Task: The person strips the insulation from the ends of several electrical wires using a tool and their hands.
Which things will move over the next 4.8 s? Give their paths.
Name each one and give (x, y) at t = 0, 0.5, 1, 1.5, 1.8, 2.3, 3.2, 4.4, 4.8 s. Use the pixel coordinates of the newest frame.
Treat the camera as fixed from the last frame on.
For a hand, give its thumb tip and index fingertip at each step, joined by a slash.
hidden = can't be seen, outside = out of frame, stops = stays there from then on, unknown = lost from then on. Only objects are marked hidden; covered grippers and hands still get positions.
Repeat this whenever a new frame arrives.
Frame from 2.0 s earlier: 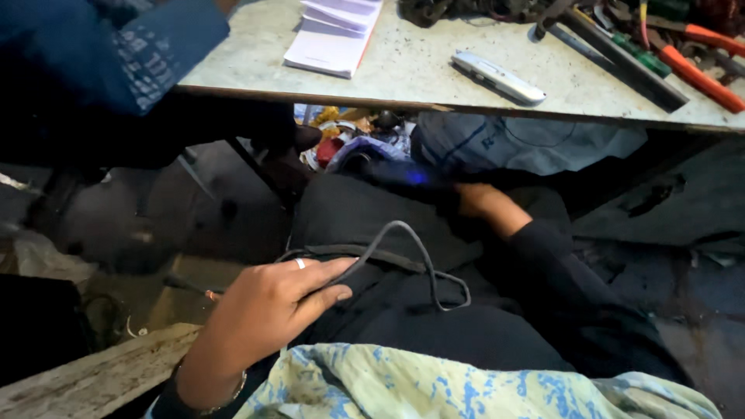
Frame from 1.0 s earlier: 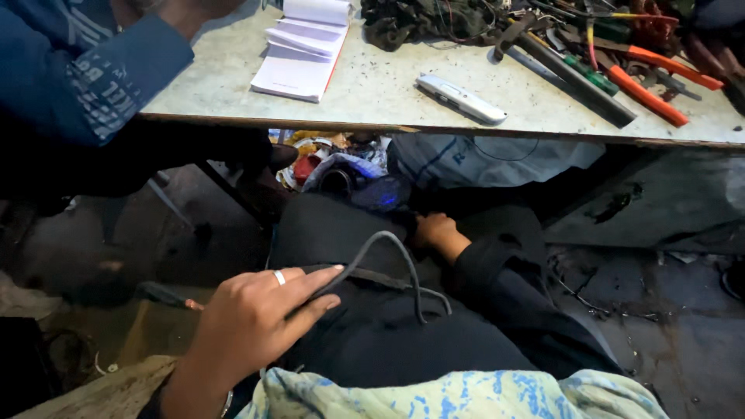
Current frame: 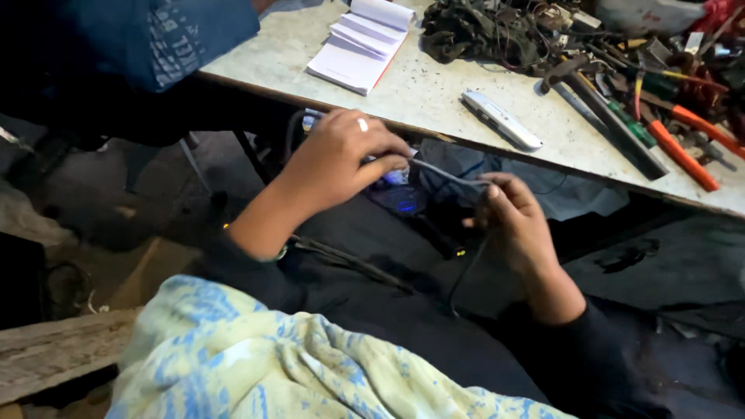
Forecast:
black insulated cable: (428, 166) (441, 142) (439, 134) (439, 123) (445, 122) (443, 120) (448, 127) stops
silver utility knife: (502, 120) (502, 120) (502, 120) (502, 120) (479, 116) (543, 97) (507, 108) (494, 112) (488, 114)
left hand: (407, 171)/(405, 159) (454, 118)/(417, 118) (449, 98)/(429, 114) (445, 101)/(430, 104) (443, 89)/(426, 108) (440, 88)/(425, 110) (441, 100)/(431, 85) (441, 98)/(428, 71) (440, 100)/(427, 73)
right hand: (491, 192)/(481, 180) (460, 219)/(450, 218) (476, 214)/(468, 223) (511, 192)/(511, 194) (484, 136)/(487, 102) (575, 94)/(538, 72) (481, 113)/(480, 89) (460, 114)/(462, 102) (453, 114)/(453, 103)

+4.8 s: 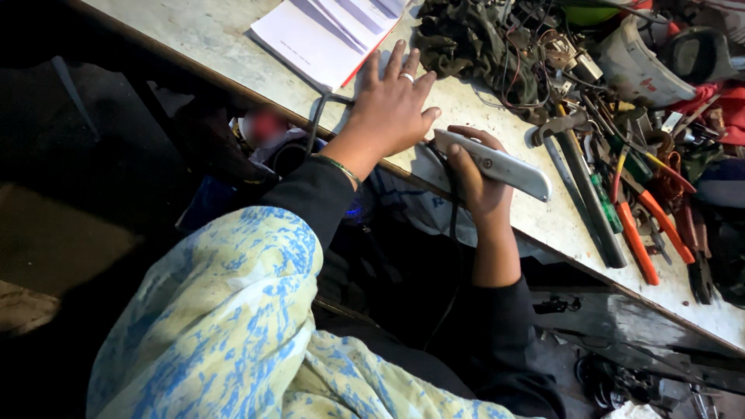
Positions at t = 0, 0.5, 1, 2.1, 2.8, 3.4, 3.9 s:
black insulated cable: (432, 147) (432, 148) (430, 146) (437, 145) (437, 145) (460, 159) (460, 163)
silver utility knife: (492, 164) (491, 162) (491, 158) (519, 178) (506, 149) (540, 169) (535, 157)
left hand: (436, 111)/(429, 69) (445, 105)/(427, 62) (433, 95)/(418, 51) (434, 94)/(422, 51) (444, 98)/(432, 52) (477, 115)/(475, 62) (473, 118)/(471, 68)
right hand: (454, 149)/(455, 131) (445, 147)/(450, 132) (439, 143)/(448, 136) (460, 162)/(467, 150) (453, 141)/(458, 113) (483, 156)/(482, 142) (467, 153)/(468, 144)

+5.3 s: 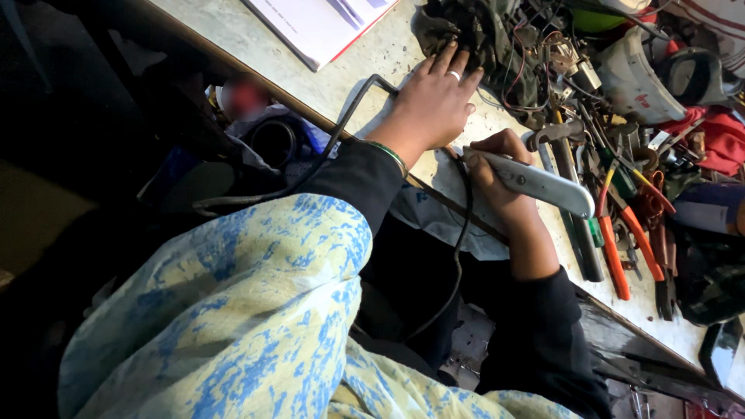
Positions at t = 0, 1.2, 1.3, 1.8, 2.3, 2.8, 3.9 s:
silver utility knife: (530, 182) (543, 176) (538, 173) (534, 173) (538, 196) (556, 174) (531, 225)
right hand: (473, 157)/(477, 149) (490, 152)/(489, 148) (484, 147)/(483, 142) (478, 149)/(482, 145) (483, 166)/(489, 160) (500, 160)/(499, 159) (483, 183)/(489, 183)

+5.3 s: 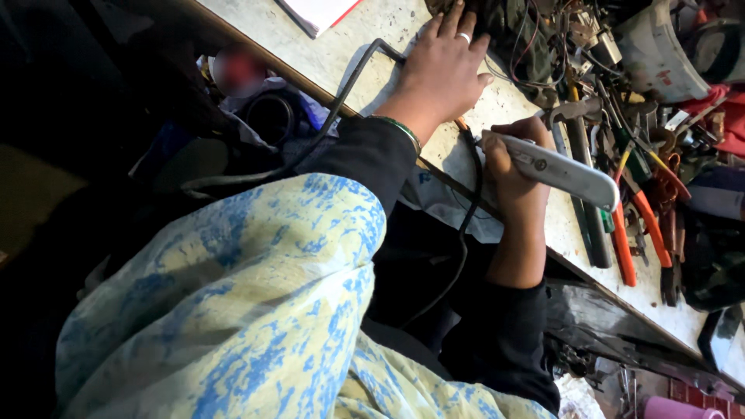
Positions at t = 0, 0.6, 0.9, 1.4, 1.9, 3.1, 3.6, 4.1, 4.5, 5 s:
black insulated cable: (468, 136) (466, 135) (469, 135) (469, 131) (469, 131) (476, 130) (473, 128) (471, 125) (471, 125) (476, 120)
silver utility knife: (552, 170) (546, 180) (547, 178) (545, 185) (549, 185) (566, 156) (561, 161) (554, 171) (553, 180) (553, 196)
left hand: (489, 76)/(482, 31) (488, 75)/(481, 31) (488, 73)/(482, 27) (490, 71)/(483, 26) (490, 70)/(482, 25) (495, 73)/(483, 26) (492, 66)/(483, 21) (489, 66)/(482, 21) (492, 65)/(483, 19) (493, 61)/(482, 15)
right hand: (490, 141)/(498, 134) (486, 145)/(497, 139) (489, 147)/(499, 141) (491, 146)/(503, 141) (494, 146)/(503, 143) (507, 127)/(511, 128) (499, 130)/(504, 130) (496, 139)/(503, 134) (498, 142)/(508, 137) (495, 154)/(502, 152)

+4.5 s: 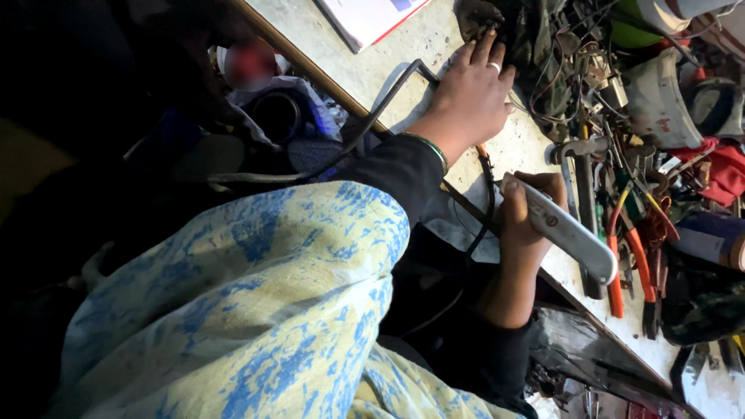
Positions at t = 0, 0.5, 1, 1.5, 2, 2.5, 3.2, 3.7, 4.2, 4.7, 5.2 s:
silver utility knife: (561, 227) (559, 243) (576, 219) (576, 209) (568, 224) (564, 226) (570, 225) (567, 222) (564, 223) (561, 229) (561, 238)
left hand: (512, 107)/(509, 64) (515, 104)/(510, 59) (514, 111)/(507, 63) (513, 112)/(508, 66) (510, 108)/(509, 64) (512, 108)/(509, 62) (514, 91)/(496, 67) (542, 132)/(542, 111) (519, 140)/(517, 94) stops
right hand: (513, 182)/(522, 179) (509, 194)/(515, 192) (522, 178)/(523, 179) (521, 171)/(522, 171) (515, 184)/(521, 180) (510, 184)/(519, 180) (511, 180)/(516, 178) (516, 175)/(522, 175) (516, 181)/(523, 180) (513, 185)/(521, 184) (518, 189)/(525, 187)

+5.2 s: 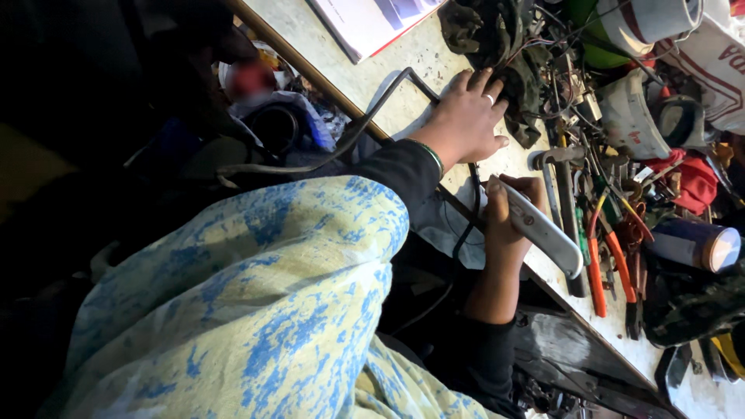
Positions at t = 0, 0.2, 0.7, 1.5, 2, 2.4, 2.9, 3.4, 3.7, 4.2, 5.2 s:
black insulated cable: (474, 168) (473, 167) (474, 166) (473, 167) (475, 167) (472, 169) (472, 172) (488, 172) (527, 216) (457, 280) (441, 372)
silver utility knife: (538, 227) (540, 238) (547, 223) (551, 214) (546, 222) (552, 241) (508, 201) (534, 184) stops
left hand: (503, 143)/(501, 100) (504, 141)/(502, 98) (508, 143)/(503, 96) (506, 144)/(503, 97) (507, 142)/(505, 97) (507, 142)/(502, 98) (518, 144)/(493, 127) (537, 142)/(510, 139) (626, 208)/(620, 174) (465, 298)/(470, 275) (446, 384)/(449, 378)
right hand: (500, 185)/(507, 183) (501, 190)/(506, 189) (507, 182)/(510, 183) (505, 177)/(507, 179) (499, 185)/(505, 185) (518, 199)/(518, 197) (519, 181)/(519, 155) (490, 205)/(518, 187) (481, 231)/(484, 207) (444, 333)/(451, 307) (454, 390)/(443, 362)

